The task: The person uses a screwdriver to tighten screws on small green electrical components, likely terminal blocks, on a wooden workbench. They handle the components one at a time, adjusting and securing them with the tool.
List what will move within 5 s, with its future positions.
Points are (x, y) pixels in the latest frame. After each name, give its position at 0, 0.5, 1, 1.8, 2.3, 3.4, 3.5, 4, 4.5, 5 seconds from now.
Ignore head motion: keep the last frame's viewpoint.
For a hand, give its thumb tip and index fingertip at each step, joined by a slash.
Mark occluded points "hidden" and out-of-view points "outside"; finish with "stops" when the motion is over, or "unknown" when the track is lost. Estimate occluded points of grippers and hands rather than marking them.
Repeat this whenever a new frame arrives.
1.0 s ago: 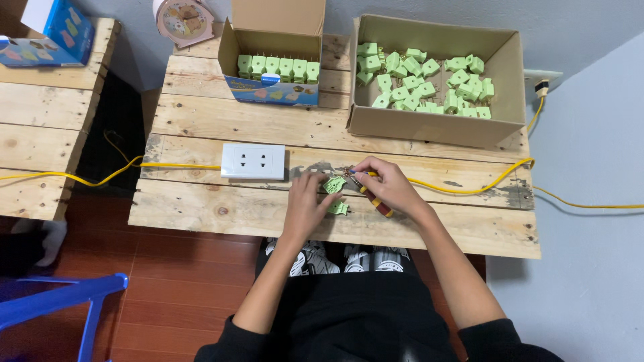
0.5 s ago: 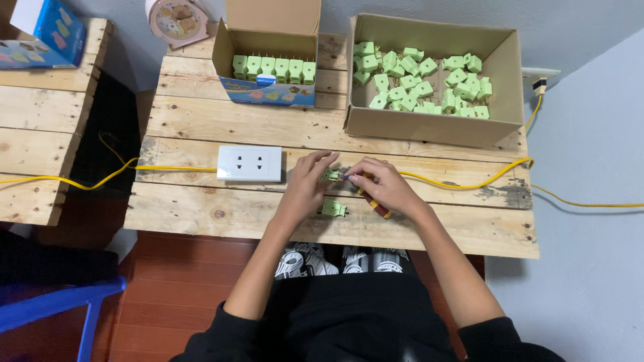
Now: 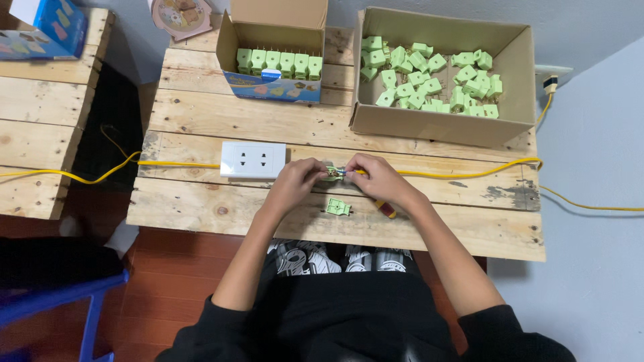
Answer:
yellow power cable: (454, 177) (448, 180) (447, 174) (448, 167) stops
left hand: (326, 175)/(327, 172) (319, 173)/(320, 170) (318, 169)/(322, 164) (317, 171)/(324, 164) (314, 170)/(317, 165) (312, 172)/(317, 170) (313, 173)/(317, 170) (313, 180)/(318, 174) (312, 178)/(319, 177) (318, 178)/(320, 179)
right hand: (349, 176)/(349, 174) (339, 173)/(341, 172) (338, 174)/(339, 173) (336, 172)/(335, 167) stops

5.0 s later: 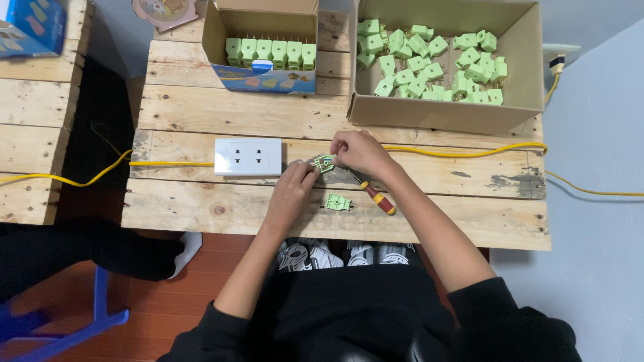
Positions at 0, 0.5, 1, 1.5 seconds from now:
left hand: (316, 173)/(318, 175) (314, 188)/(319, 178) (334, 209)/(341, 200) (325, 209)/(328, 192)

